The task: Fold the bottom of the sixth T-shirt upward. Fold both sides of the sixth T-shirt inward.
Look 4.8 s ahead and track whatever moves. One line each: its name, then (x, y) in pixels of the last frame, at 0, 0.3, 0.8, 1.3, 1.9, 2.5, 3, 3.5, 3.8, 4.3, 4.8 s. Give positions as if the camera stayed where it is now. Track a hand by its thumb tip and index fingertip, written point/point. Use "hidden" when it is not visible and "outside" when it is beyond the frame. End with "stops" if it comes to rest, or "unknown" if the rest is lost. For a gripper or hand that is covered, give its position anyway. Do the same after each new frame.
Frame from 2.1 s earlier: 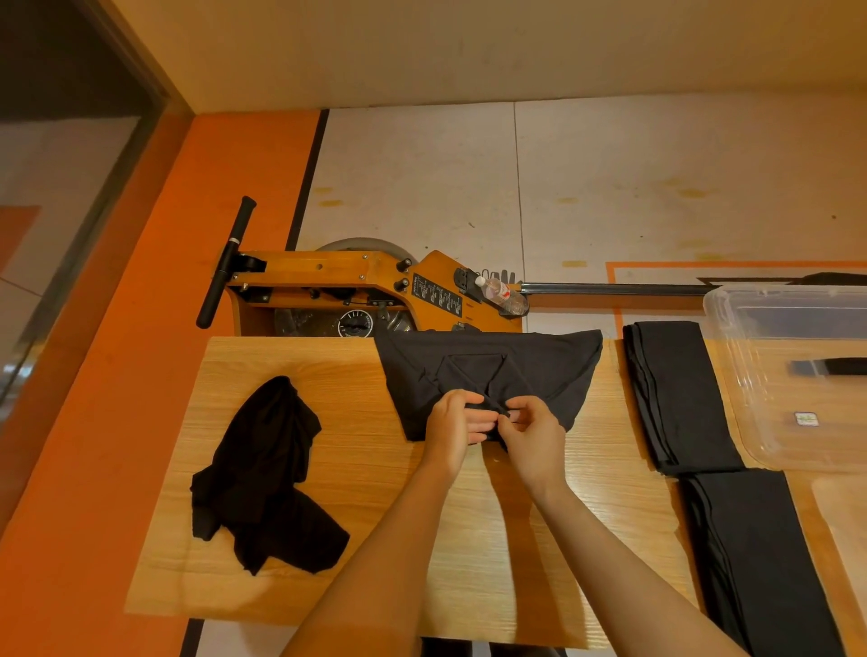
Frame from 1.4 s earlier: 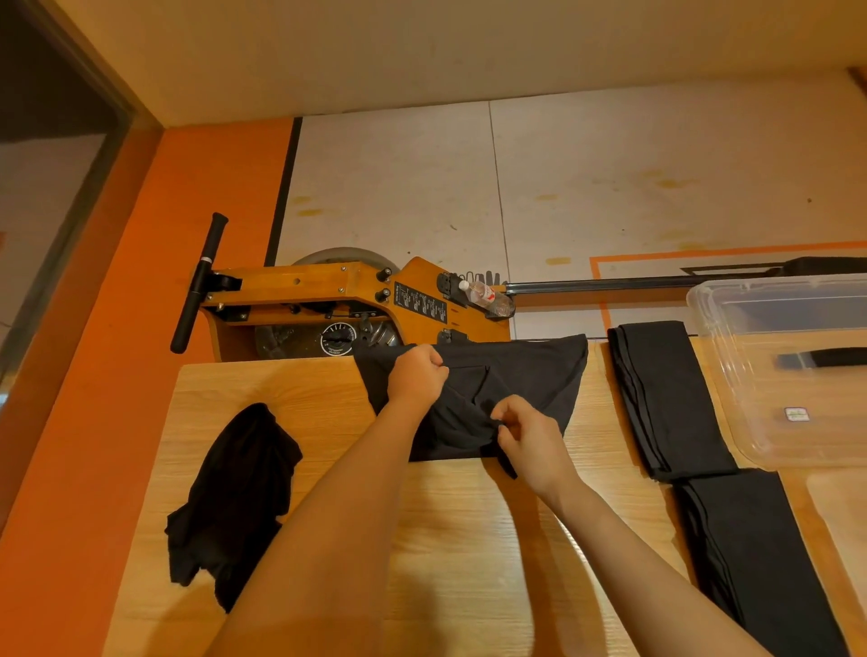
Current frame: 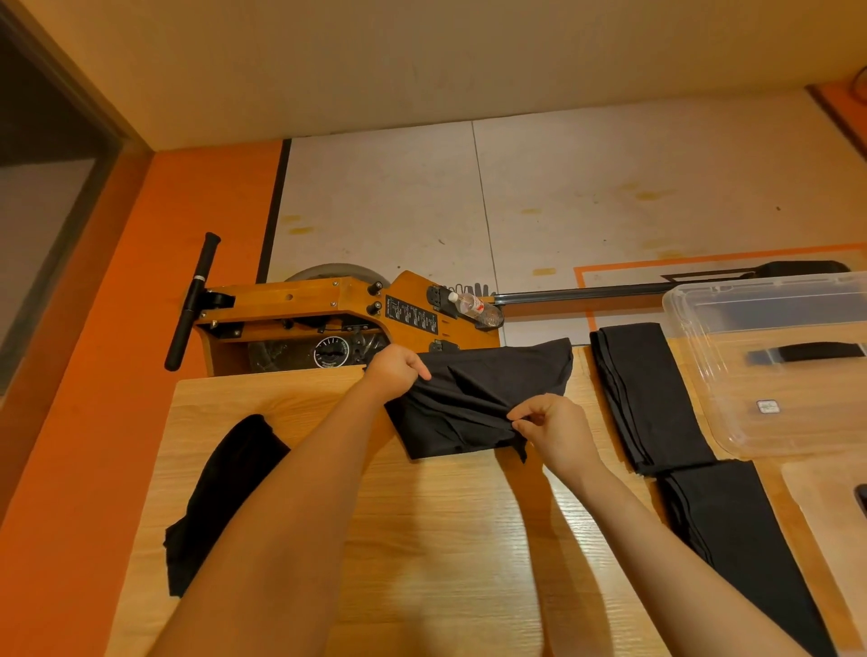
black T-shirt: (474, 396) (472, 394) (460, 389) (446, 366) (412, 386) (403, 354) (419, 321) (437, 440) (442, 464) (445, 508) (444, 483)
left hand: (403, 368)/(429, 378) (388, 361)/(410, 362) (386, 354)/(388, 350) (349, 327)/(342, 329) (289, 315)/(296, 298) (284, 273)/(289, 263) (309, 294)/(313, 285) (362, 492)/(364, 488) (372, 541)/(374, 537) (396, 582)/(375, 606) (419, 523)/(408, 471)
right hand: (517, 421)/(509, 415) (524, 403)/(518, 415) (531, 389)/(537, 381) (525, 350)/(537, 334) (504, 326)/(513, 300) (495, 277)/(503, 252) (518, 284)/(524, 256) (525, 505)/(528, 483) (521, 547)/(522, 526) (489, 594)/(509, 594) (439, 532)/(458, 487)

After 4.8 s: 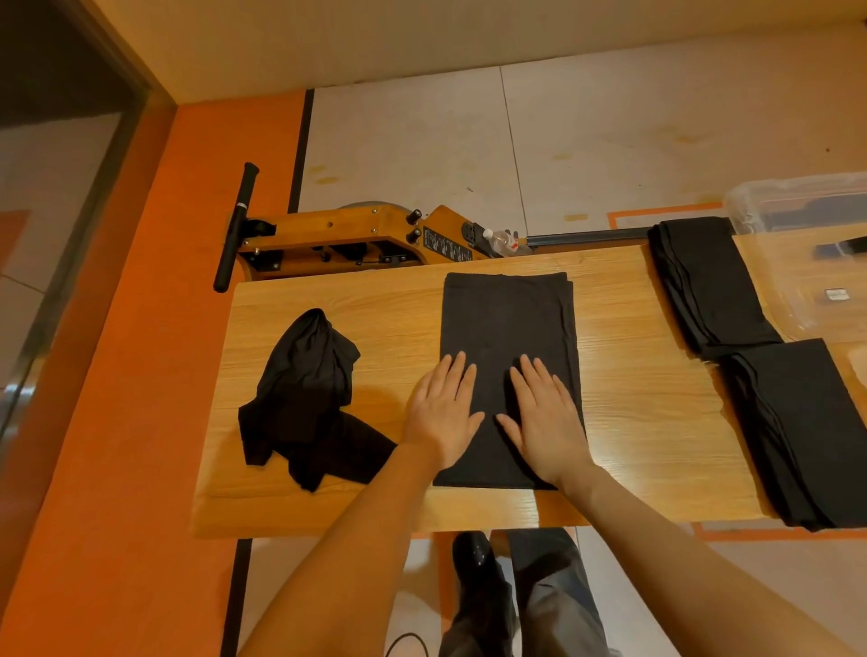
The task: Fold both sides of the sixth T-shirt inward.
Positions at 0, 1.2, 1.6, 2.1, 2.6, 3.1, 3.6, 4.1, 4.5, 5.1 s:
black T-shirt: (504, 368) (512, 381) (510, 379) (508, 348) (510, 341) stops
left hand: (481, 403)/(468, 358) (459, 497)/(448, 470) (435, 486)/(443, 477) (440, 382)/(444, 386) (449, 346)/(448, 363) (449, 350)/(448, 358) (446, 364)/(444, 379) (449, 361)/(441, 376) (485, 399)/(484, 364) (478, 364)/(462, 329)
right hand: (501, 411)/(517, 373) (583, 500)/(585, 468) (592, 506)/(585, 470) (574, 385)/(569, 385) (571, 357)/(567, 362) (573, 357)/(571, 359) (573, 362)/(577, 367) (577, 368)/(583, 367) (512, 408)/(515, 374) (550, 356)/(566, 339)

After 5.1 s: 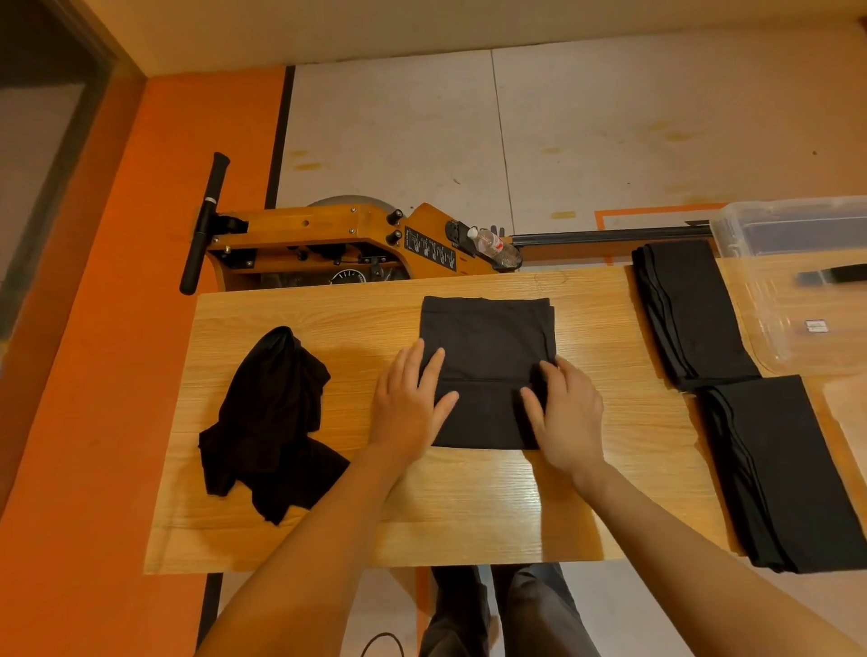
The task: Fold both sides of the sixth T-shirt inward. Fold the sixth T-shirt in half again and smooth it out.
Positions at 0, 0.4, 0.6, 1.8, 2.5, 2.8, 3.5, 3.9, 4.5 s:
black T-shirt: (488, 373) (489, 371) (487, 372) (488, 402) (488, 412) (490, 411) (490, 411) (493, 411) (525, 390)
left hand: (452, 392)/(437, 352) (428, 316)/(408, 305) (432, 302)/(418, 306) (426, 389)/(438, 384) (427, 425)/(431, 425) (449, 410)/(436, 367) (441, 403)/(413, 392) (442, 413)/(422, 386) (470, 386)/(477, 357)
right hand: (527, 386)/(544, 366) (551, 311)/(569, 308) (542, 296)/(554, 306) (563, 396)/(545, 390) (545, 423)/(555, 430) (539, 407)/(568, 382) (542, 415)/(554, 415) (561, 412)/(553, 402) (587, 410)/(581, 389)

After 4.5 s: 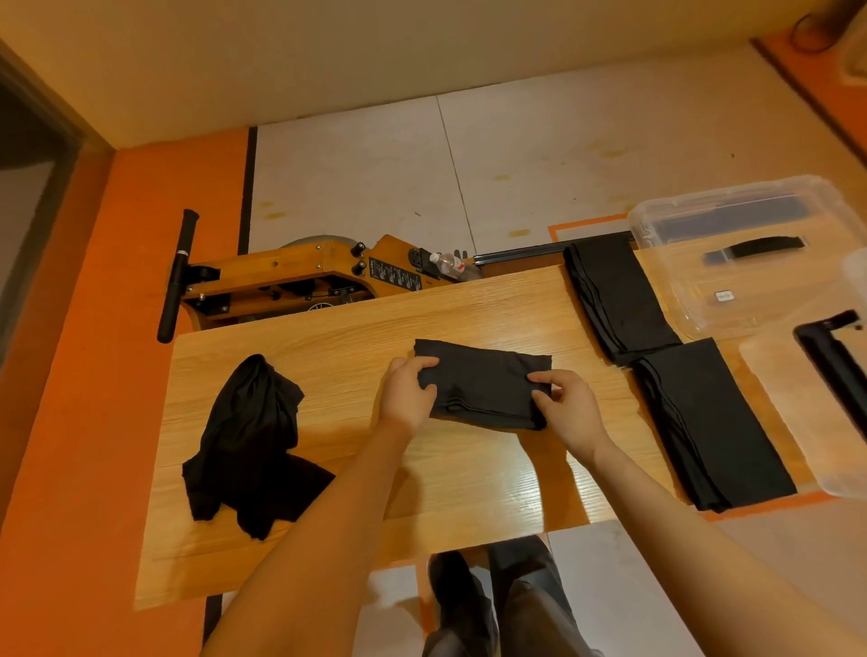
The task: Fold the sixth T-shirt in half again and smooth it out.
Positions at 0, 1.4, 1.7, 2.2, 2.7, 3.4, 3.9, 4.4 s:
black T-shirt: (484, 385) (614, 304) (618, 304) (611, 295) stops
black T-shirt: (251, 447) (251, 447) (251, 447) (251, 447) (251, 447) (251, 447) (251, 447) (275, 443)
left hand: (430, 385)/(435, 358) (589, 247)/(618, 241) (605, 244)/(616, 227) (612, 278)/(620, 251) (580, 235)/(576, 212) (361, 346)/(347, 324) (237, 473)/(214, 453) (215, 502)/(187, 486)
right hand: (535, 392)/(530, 375) (632, 325)/(664, 318) (642, 324)/(674, 310) (604, 309)/(647, 287) (608, 289)/(629, 278) (414, 343)/(419, 321) (314, 441)/(315, 419) (269, 471)/(258, 439)

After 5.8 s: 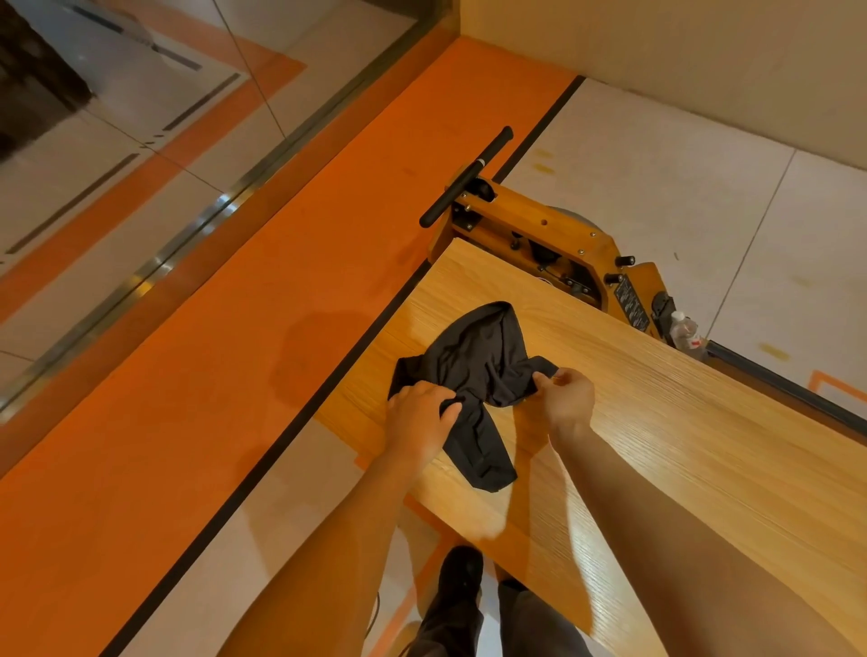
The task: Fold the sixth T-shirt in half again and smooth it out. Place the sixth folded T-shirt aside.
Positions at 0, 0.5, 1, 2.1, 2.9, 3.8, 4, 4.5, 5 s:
black T-shirt: (474, 379) (488, 381) (490, 401) (544, 371) (552, 381) (553, 376) (562, 370) (597, 369) (605, 369)
left hand: (455, 398)/(450, 388) (476, 353)/(470, 349) (565, 343)/(584, 322) (665, 323)/(660, 327) (658, 304)/(654, 307) (592, 343)/(586, 352) (592, 324)/(577, 329) (591, 236)/(603, 239) (575, 192)/(572, 193)
right hand: (538, 373)/(546, 383) (580, 370)/(570, 378) (590, 361)/(583, 353) (759, 312)/(751, 305) (678, 314)/(683, 302) (758, 296)/(751, 289) (815, 298)/(811, 294) (858, 352)/(859, 346) outside

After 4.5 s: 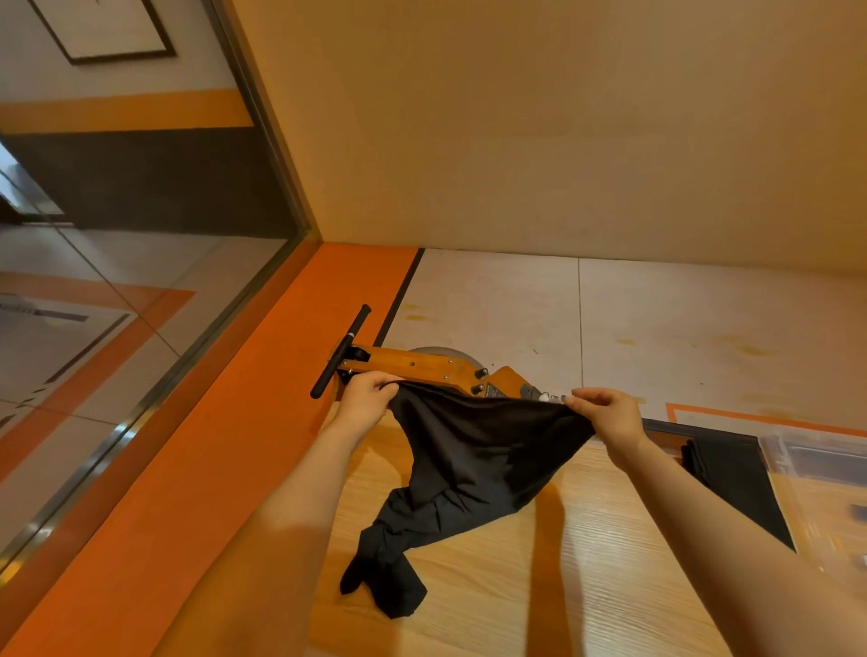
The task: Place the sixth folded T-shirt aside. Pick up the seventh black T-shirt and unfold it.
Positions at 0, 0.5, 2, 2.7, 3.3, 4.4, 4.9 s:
black T-shirt: (458, 467) (469, 462) (555, 318) (524, 427) (512, 517) (520, 564) (522, 530)
left hand: (393, 382)/(404, 380) (377, 358)/(379, 357) (405, 220)/(409, 222) (374, 367)/(381, 364) (365, 501)/(369, 496) (363, 587)/(368, 584) (397, 498)/(401, 497)
right hand: (566, 399)/(569, 395) (607, 433)/(605, 426) (751, 239)/(736, 243) (708, 428)/(691, 433) (692, 568)/(676, 565) (671, 647)/outside (654, 546)/(646, 558)

